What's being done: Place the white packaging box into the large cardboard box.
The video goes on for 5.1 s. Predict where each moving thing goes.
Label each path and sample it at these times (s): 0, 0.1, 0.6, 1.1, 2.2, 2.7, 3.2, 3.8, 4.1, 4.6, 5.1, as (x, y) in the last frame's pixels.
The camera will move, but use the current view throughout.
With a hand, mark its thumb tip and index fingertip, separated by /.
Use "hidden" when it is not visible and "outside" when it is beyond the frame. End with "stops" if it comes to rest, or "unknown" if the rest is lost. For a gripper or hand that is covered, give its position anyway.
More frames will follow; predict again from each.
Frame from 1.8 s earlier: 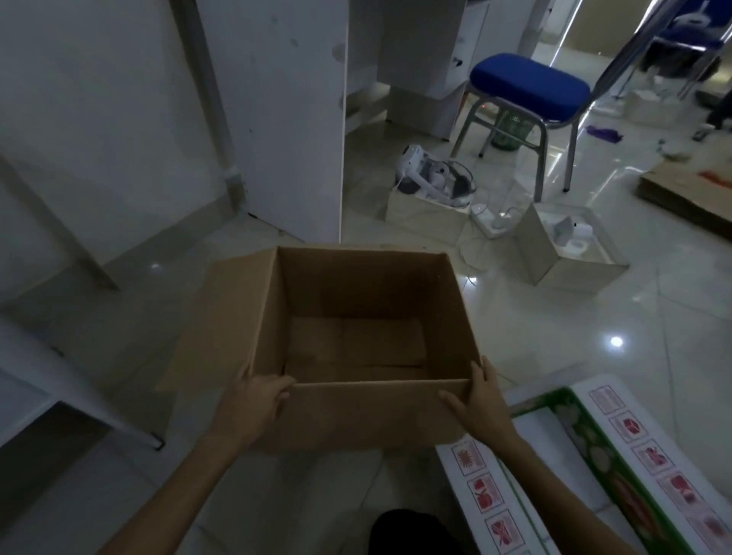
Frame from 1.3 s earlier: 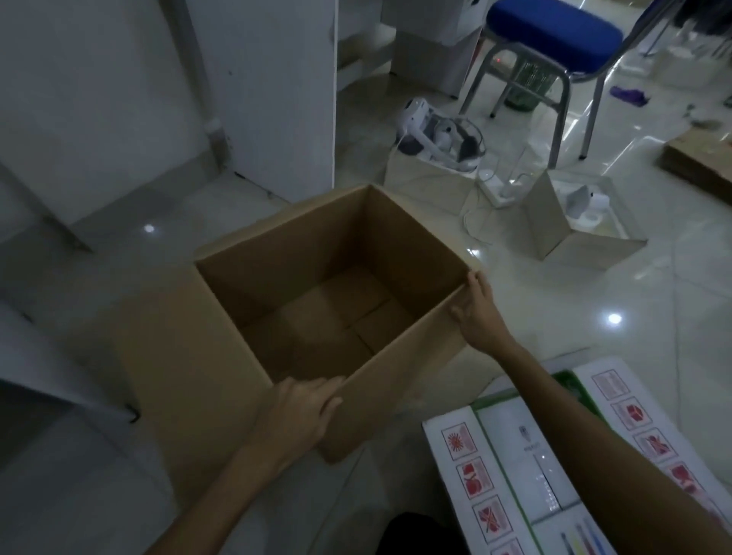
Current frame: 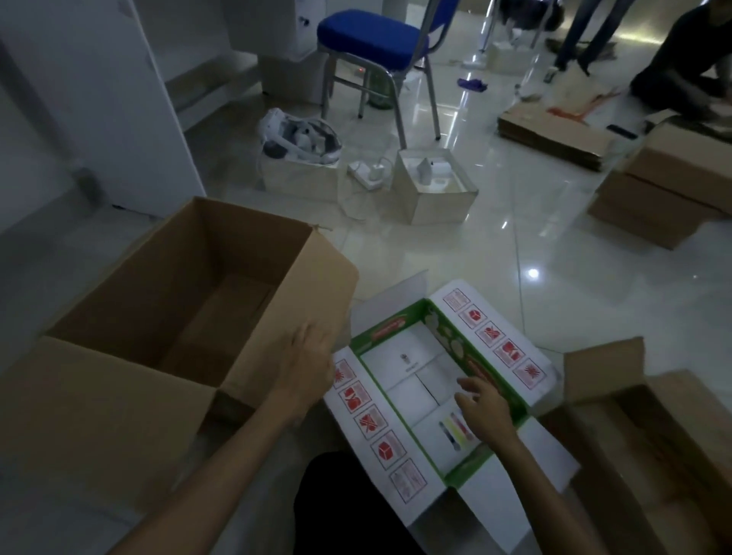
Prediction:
white and green packaging box: (432, 395) (432, 395) (430, 389) (432, 371) (427, 354) (425, 381) (427, 387) stops
small brown ale-ale cardboard box: (646, 463) (646, 463) (646, 463) (646, 463) (646, 463) (646, 463) (646, 463) (684, 494) (671, 490) (665, 467) (675, 460)
left hand: (332, 355)/(336, 338) (354, 351)/(360, 335) (368, 326)/(367, 313) (385, 329)/(395, 309) (407, 419)/(419, 414) (365, 451)/(384, 442) (403, 423)/(428, 413) (639, 480)/(605, 467) (643, 477)/(611, 455) (624, 431)/(597, 383) (584, 431)/(565, 397)
right hand: (456, 399)/(457, 383) (478, 422)/(493, 414) (520, 495)/(540, 491) (504, 448)/(517, 431) (493, 413)/(488, 412) (467, 468)/(462, 468) (540, 494)/(542, 466) outside outside outside outside

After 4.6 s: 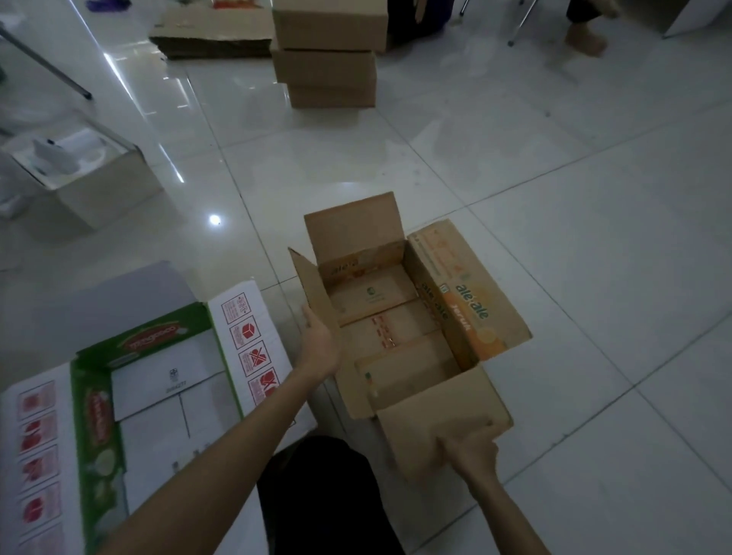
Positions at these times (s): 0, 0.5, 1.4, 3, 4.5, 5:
white and green packaging box: (160, 418) (160, 418) (160, 418) (50, 458) outside outside
small brown ale-ale cardboard box: (395, 330) (395, 321) (374, 326) stops
left hand: (341, 332)/(305, 302) (321, 352)/(297, 329) (94, 486)/(83, 468) outside outside outside
right hand: (439, 430)/(494, 430) (462, 381)/(506, 373) (257, 418)/(261, 389) (142, 377)/(149, 377) outside outside

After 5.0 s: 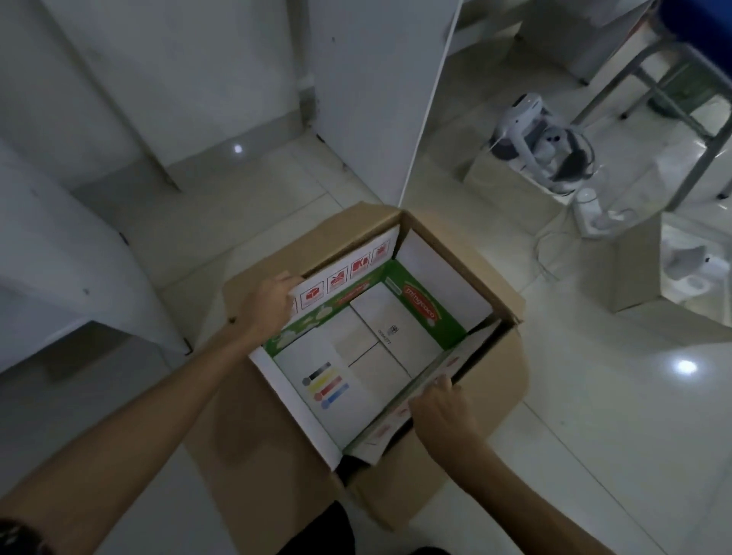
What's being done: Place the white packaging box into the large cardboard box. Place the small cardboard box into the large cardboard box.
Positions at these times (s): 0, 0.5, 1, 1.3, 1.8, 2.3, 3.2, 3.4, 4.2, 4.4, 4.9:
left hand: (290, 293)/(303, 281) (293, 327)/(307, 292) (297, 323)/(313, 291) (361, 346)/(367, 325) (487, 547)/(506, 507) outside outside outside outside outside outside
right hand: (420, 407)/(418, 399) (409, 399)/(405, 392) (408, 406)/(407, 394) (410, 395)/(403, 374) outside outside outside outside outside outside outside

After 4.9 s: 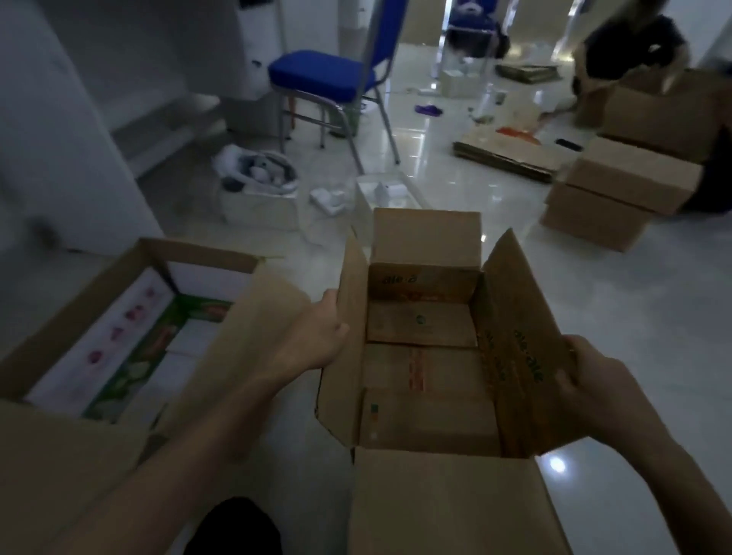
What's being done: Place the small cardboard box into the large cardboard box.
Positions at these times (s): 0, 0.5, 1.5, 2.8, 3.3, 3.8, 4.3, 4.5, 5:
large brown cardboard box: (137, 366) (137, 366) (137, 366) (137, 366) (137, 366) (137, 366) (64, 282) (70, 284) (10, 278)
small brown ale-ale cardboard box: (432, 372) (264, 315) (151, 322) (183, 355) (196, 372) (202, 375) (42, 328) stops
left hand: (344, 317)/(344, 301) (88, 249)/(105, 233) outside/(3, 232) (47, 312)/(64, 289) (83, 331)/(92, 312) (83, 354)/(82, 318) (70, 369)/(47, 345) (68, 404)/outside (2, 404)/outside
right hand: (556, 367)/(554, 349) (352, 265)/(353, 244) (160, 255)/(152, 260) (179, 338)/(178, 355) (187, 356)/(194, 362) (189, 374)/(202, 367) (225, 270)/(221, 258) (245, 265)/(238, 249) (216, 267)/(192, 248)

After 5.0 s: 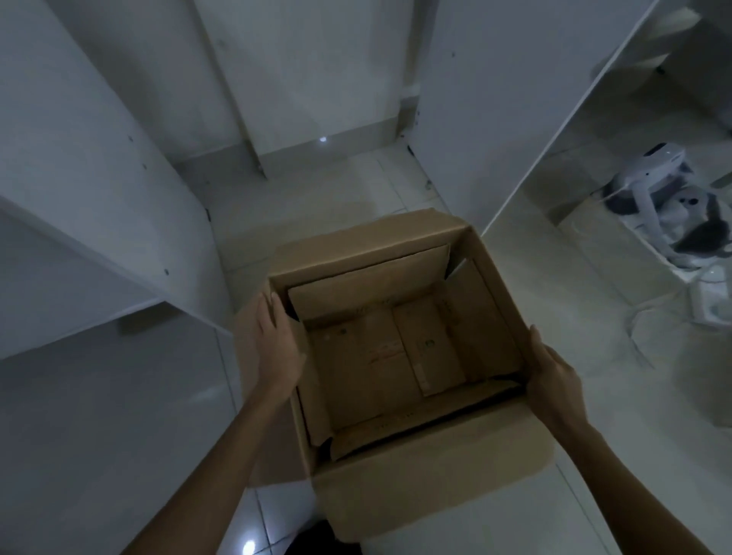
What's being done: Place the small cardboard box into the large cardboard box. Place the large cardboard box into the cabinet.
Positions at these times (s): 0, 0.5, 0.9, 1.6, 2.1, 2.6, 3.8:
large brown cardboard box: (389, 360) (359, 305) (358, 262) (356, 228) (354, 223) (358, 226) (363, 233)
left hand: (297, 347)/(266, 294) (269, 328)/(230, 286) (278, 273)/(240, 232) (272, 241)/(237, 198) (275, 242)/(239, 196) (268, 234)/(235, 197) (262, 278)/(230, 318)
right hand: (541, 379)/(535, 327) (483, 299)/(477, 262) (471, 253)/(466, 223) (455, 215)/(451, 181) (455, 214)/(452, 182) (456, 213)/(453, 176) (386, 113)/(386, 116)

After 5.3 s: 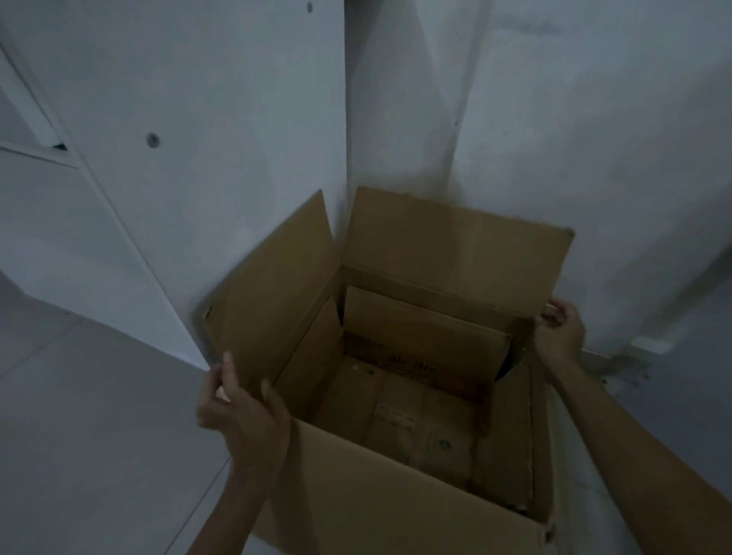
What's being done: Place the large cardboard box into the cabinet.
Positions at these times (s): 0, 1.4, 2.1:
large brown cardboard box: (406, 395) (400, 366) (400, 347)
left hand: (262, 380)/(224, 357) (336, 374)/(320, 392) (345, 362)/(331, 369)
right hand: (543, 324)/(545, 304) (443, 434)/(480, 404) (453, 408)/(526, 360)

